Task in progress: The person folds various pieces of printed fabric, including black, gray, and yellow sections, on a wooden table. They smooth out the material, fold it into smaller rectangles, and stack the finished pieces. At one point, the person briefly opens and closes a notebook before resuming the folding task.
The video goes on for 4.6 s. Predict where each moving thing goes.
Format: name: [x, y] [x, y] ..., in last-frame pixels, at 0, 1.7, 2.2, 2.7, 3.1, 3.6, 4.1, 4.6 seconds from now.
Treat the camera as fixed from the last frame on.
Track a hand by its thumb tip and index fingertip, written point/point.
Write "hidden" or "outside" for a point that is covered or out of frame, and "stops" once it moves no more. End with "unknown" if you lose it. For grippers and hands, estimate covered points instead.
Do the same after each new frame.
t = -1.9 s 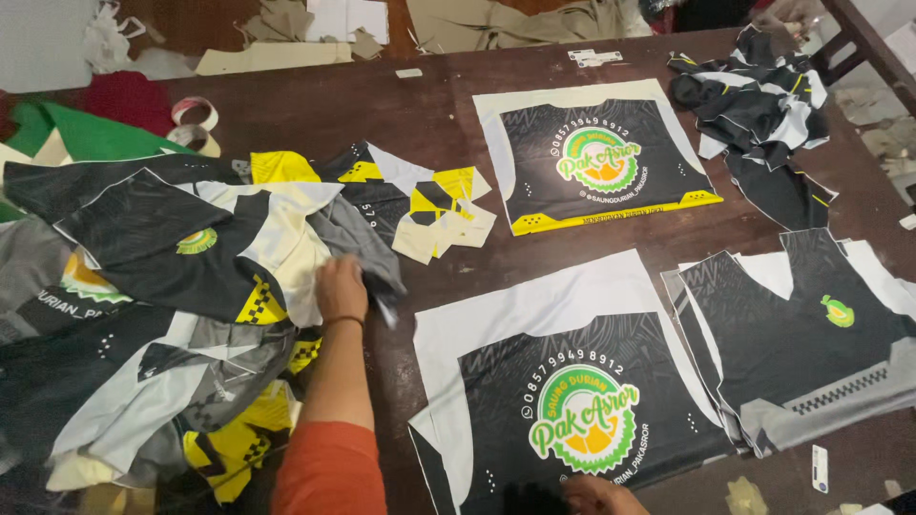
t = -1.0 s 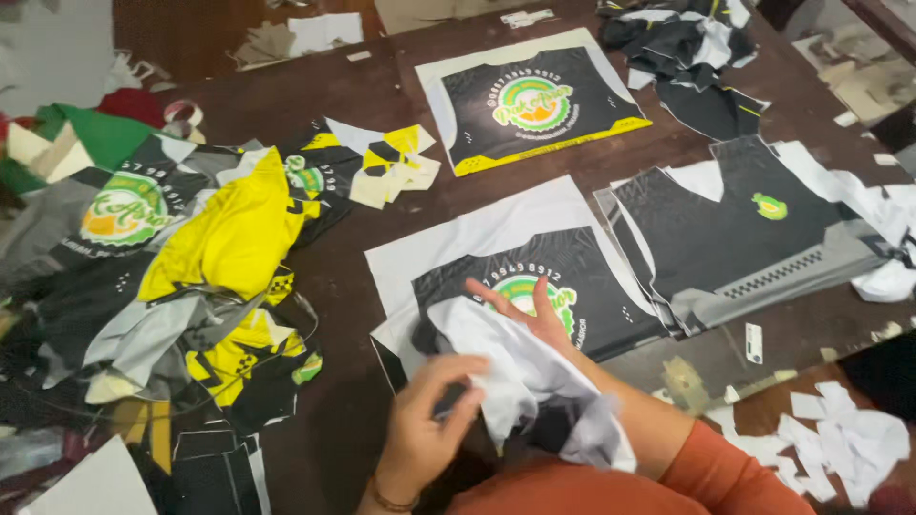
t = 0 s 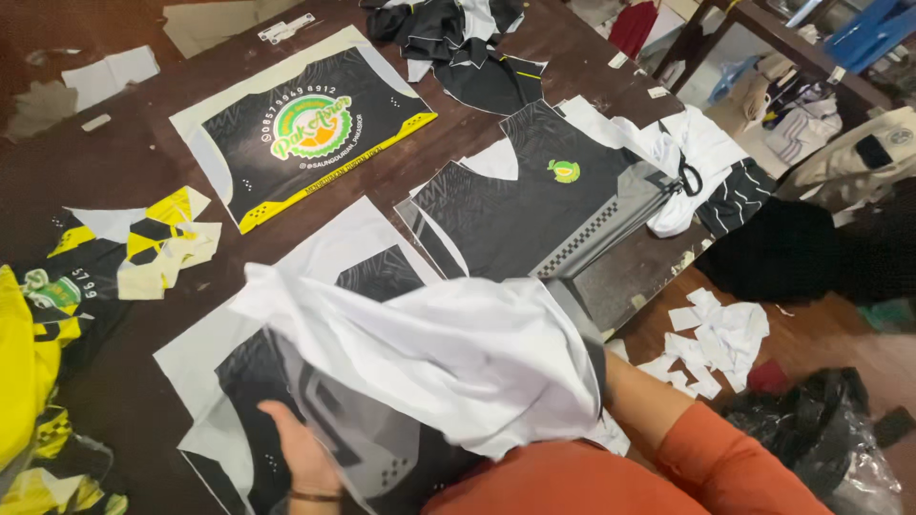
black and gray printed jersey panel: [429, 372] [407, 408] [265, 462] [291, 299] [249, 212] [255, 187] [249, 208] [347, 349]
left hand: [248, 414]/[281, 373] [284, 484]/[287, 474] outside outside outside outside outside [281, 502]/[272, 497]

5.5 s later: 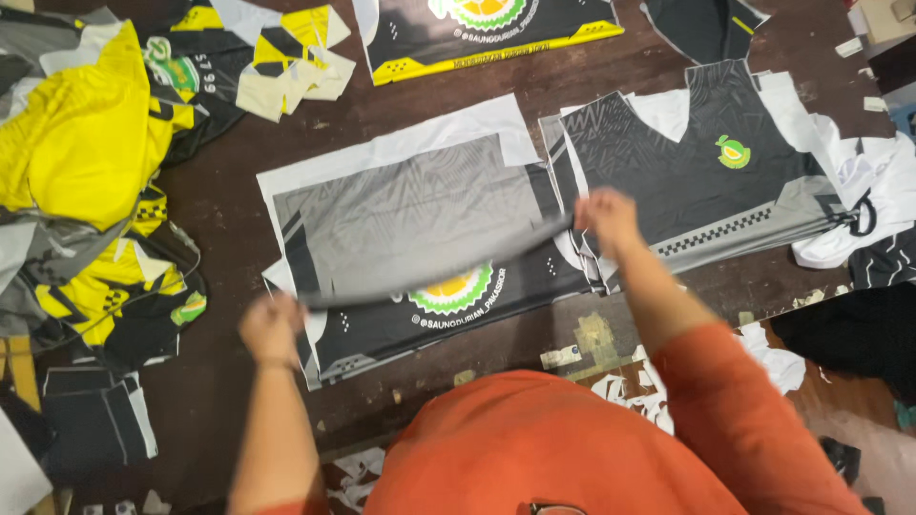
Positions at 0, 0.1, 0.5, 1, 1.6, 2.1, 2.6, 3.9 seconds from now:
black and gray printed jersey panel: [426, 229] [420, 193] [396, 133] [417, 236] [420, 239] [465, 248] stops
black and gray printed jersey panel: hidden hidden hidden hidden hidden outside outside [321, 238]
left hand: [295, 295]/[299, 302] [248, 241]/[246, 246] [169, 245]/[156, 243] [321, 351]/[315, 346] [320, 374]/[317, 368] [243, 305]/[242, 297] outside [290, 353]/[282, 327]
right hand: [583, 208]/[578, 208] [590, 145]/[585, 141] [630, 116]/[638, 102] [573, 261]/[568, 249] [573, 265]/[571, 265] [549, 283]/[543, 276] [536, 255]/[535, 264] [404, 178]/[419, 166]

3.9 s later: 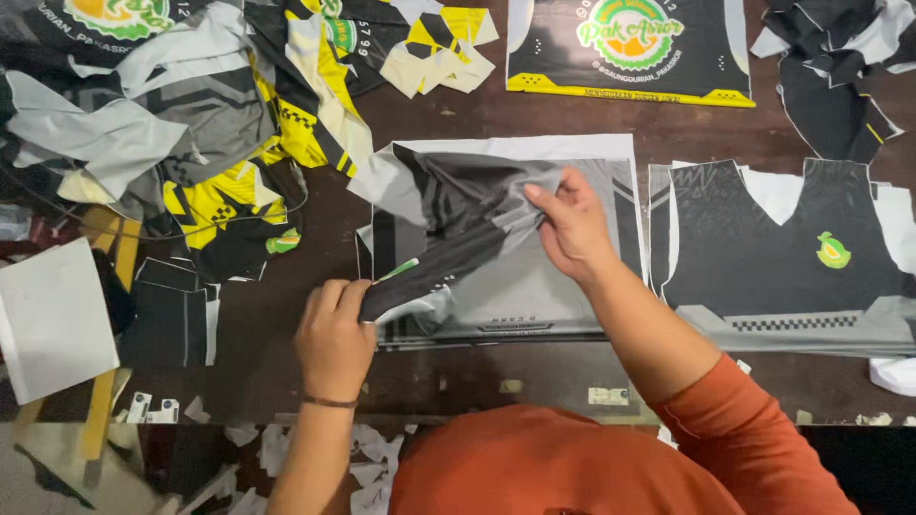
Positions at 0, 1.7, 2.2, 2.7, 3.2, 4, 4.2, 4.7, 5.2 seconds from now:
black and gray printed jersey panel: [458, 229] [614, 278] [677, 299] [670, 336] [677, 321] [600, 276] [570, 284] [566, 282] [535, 277]
left hand: [370, 323]/[373, 297] [521, 319]/[548, 336] unknown
right hand: [529, 195]/[545, 188] [576, 341]/[578, 334] [716, 283]/[701, 281] [729, 354]/[692, 343] [787, 276]/[780, 273] [722, 332]/[723, 327] [681, 343]/[681, 337] [688, 340]/[689, 324] [524, 362]/[524, 362]

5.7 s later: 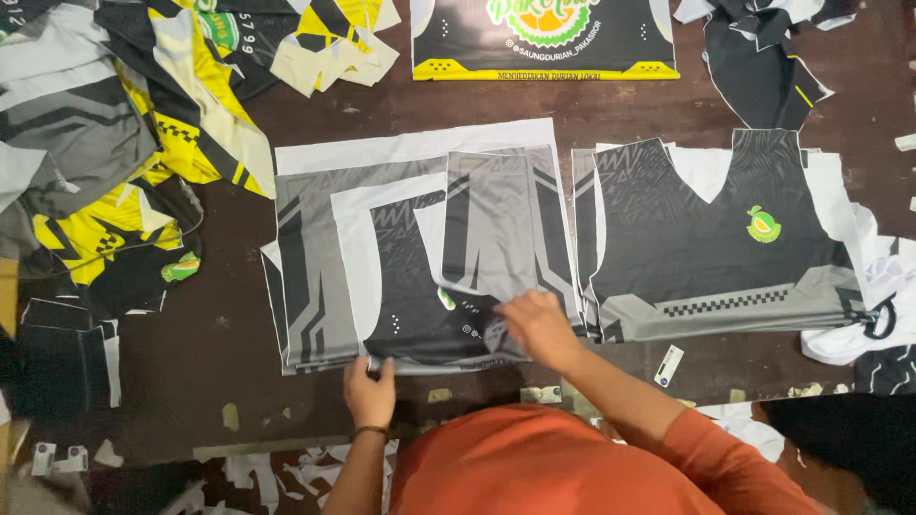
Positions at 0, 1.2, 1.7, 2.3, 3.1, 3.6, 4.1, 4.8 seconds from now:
black and gray printed jersey panel: [451, 279] [502, 277] [441, 218] [425, 155] [431, 248] [443, 251] stops
black and gray printed jersey panel: outside outside outside outside outside outside outside [335, 271]
left hand: [390, 366]/[378, 370] [479, 323]/[467, 319] [254, 202]/[237, 216] [180, 257]/[165, 279] [301, 336]/[286, 333] [130, 206]/[108, 184] [31, 164]/[26, 157] [378, 339]/[393, 340]
right hand: [508, 331]/[498, 320] [566, 326]/[565, 300] [606, 159]/[611, 144] [637, 219]/[645, 196] [567, 326]/[562, 321] [552, 315]/[541, 305] [535, 298]/[530, 287] [413, 306]/[405, 283]

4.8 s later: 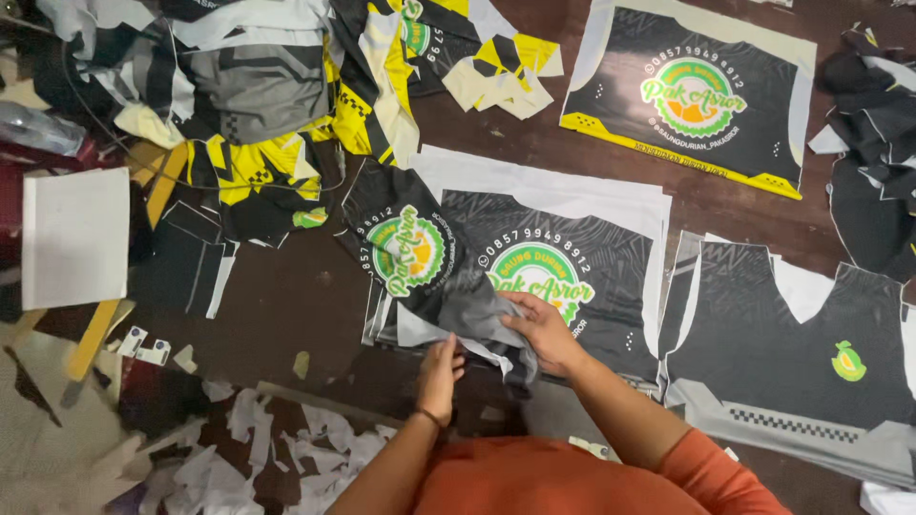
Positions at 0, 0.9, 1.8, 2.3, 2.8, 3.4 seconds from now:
black and gray printed jersey panel: [437, 272] [648, 238] [493, 343] [498, 343] [515, 339] [532, 287]
left hand: [451, 346]/[460, 352] [521, 171]/[495, 122] [388, 336]/[364, 327] [401, 380]/[397, 378] [359, 294]/[347, 296] [397, 333]/[397, 317]
right hand: [502, 327]/[498, 304] [786, 350]/[802, 330] [557, 367]/[557, 365] [570, 324]/[580, 325] [674, 291]/[675, 280] [674, 385]/[676, 372]

